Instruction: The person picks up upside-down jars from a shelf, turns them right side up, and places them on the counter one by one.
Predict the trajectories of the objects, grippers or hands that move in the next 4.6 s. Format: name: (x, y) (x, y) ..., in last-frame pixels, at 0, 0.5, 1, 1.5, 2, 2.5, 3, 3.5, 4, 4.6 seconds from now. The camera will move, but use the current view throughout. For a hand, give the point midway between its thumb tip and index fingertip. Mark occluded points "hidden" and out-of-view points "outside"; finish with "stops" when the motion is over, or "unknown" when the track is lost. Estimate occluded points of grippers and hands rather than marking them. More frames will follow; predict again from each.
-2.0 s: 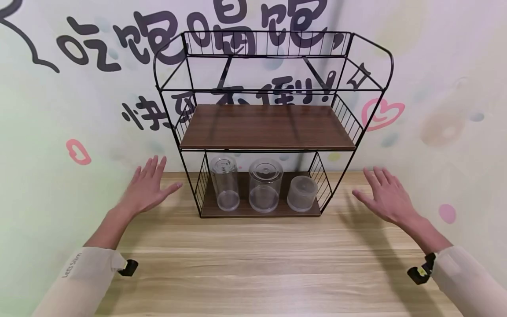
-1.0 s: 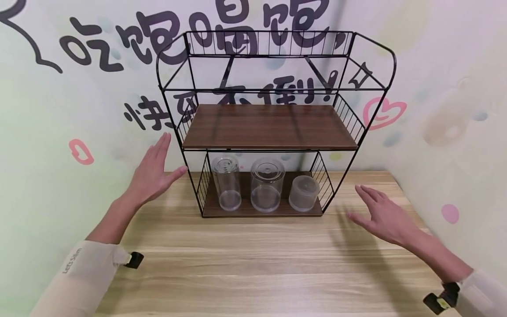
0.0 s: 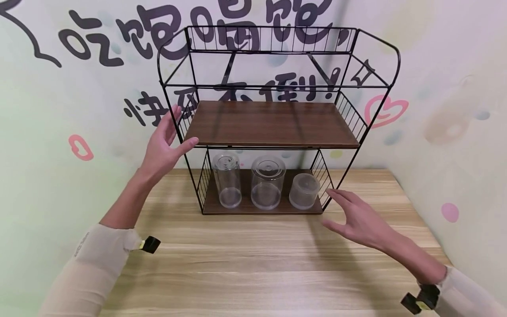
short frosted plastic jar: (304, 191) (304, 191) (304, 191) (303, 192) (303, 191) (304, 195) (305, 201) (304, 205) (287, 208) (265, 203)
left hand: (188, 121) (194, 122) (195, 124) (195, 123) (195, 124) (195, 124) (191, 125) (172, 142) (197, 178) (244, 201)
right hand: (324, 205) (308, 190) (300, 184) (300, 183) (300, 184) (300, 189) (303, 194) (304, 198) (292, 200) (275, 197)

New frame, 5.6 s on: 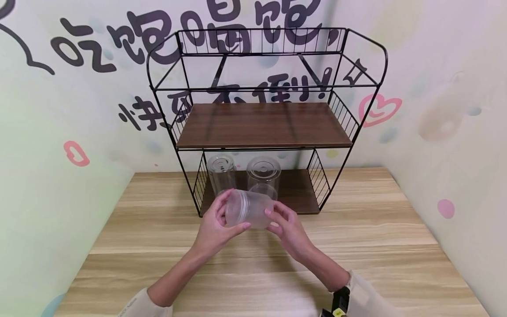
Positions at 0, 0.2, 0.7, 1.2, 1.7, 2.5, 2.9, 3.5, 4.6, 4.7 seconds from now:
short frosted plastic jar: (250, 210) (243, 211) (223, 214) (206, 219) (191, 228) (181, 230) (179, 230) (176, 231) stops
left hand: (239, 206) (235, 207) (218, 210) (203, 213) (191, 222) (180, 225) (179, 226) (176, 225) (197, 209) (201, 206)
right hand: (263, 207) (265, 210) (285, 210) (322, 198) (353, 168) (349, 133) (341, 128) (335, 126) stops

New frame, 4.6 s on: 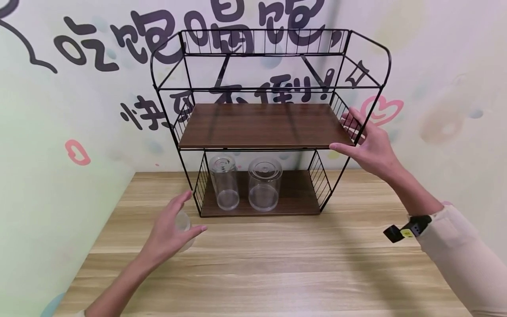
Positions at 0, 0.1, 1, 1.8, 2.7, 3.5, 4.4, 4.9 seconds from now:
tall narrow clear jar: (225, 182) (225, 182) (225, 182) (226, 182) (227, 189) (233, 201) (249, 203) (264, 202)
left hand: (199, 209) (202, 206) (218, 171) (224, 165) (224, 172) (227, 187) (226, 191) (234, 192)
right hand: (337, 128) (337, 128) (337, 126) (337, 126) (337, 126) (343, 131) (327, 204) (299, 215)

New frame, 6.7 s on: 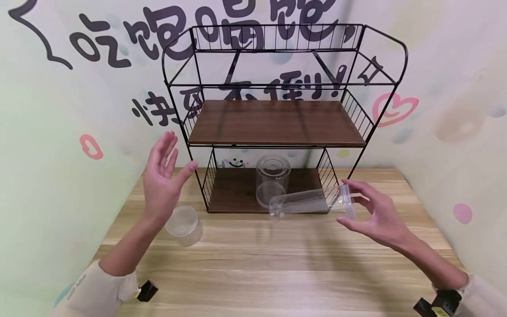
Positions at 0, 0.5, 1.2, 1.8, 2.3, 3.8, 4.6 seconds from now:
tall narrow clear jar: (312, 203) (334, 205) (355, 217) stops
left hand: (182, 148) (193, 125) (200, 123) stops
right hand: (339, 201) (352, 198) (358, 205) (358, 205) (356, 203) (282, 172) (272, 168)

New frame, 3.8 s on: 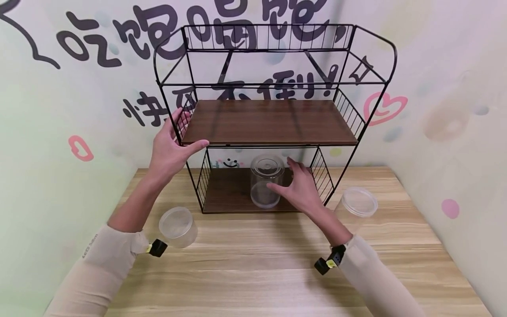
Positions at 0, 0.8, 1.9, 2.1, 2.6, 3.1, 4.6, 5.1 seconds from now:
wide clear plastic jar: (267, 181) (265, 181) (266, 185) (264, 188) (257, 195) (256, 192) (252, 200) (243, 212)
left hand: (195, 124) (195, 125) (188, 143) (190, 155) (189, 175) (212, 193) (228, 200) (231, 205)
right hand: (276, 171) (266, 167) (275, 172) (277, 174) (279, 180) (288, 179) (298, 190) (337, 177)

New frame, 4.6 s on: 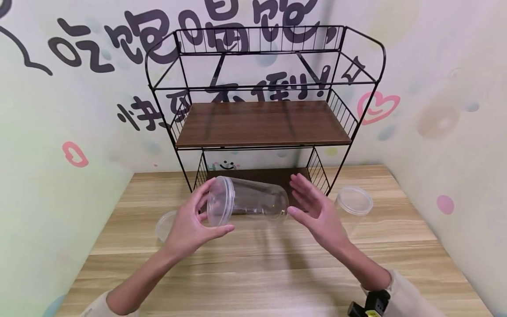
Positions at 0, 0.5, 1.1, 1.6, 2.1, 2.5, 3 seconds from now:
wide clear plastic jar: (246, 202) (239, 213) (240, 222) (242, 225) stops
left hand: (224, 202) (227, 207) (231, 212) (235, 214) (240, 217) (240, 219) (236, 214)
right hand: (292, 191) (331, 176) (350, 146) (341, 132) (339, 129) stops

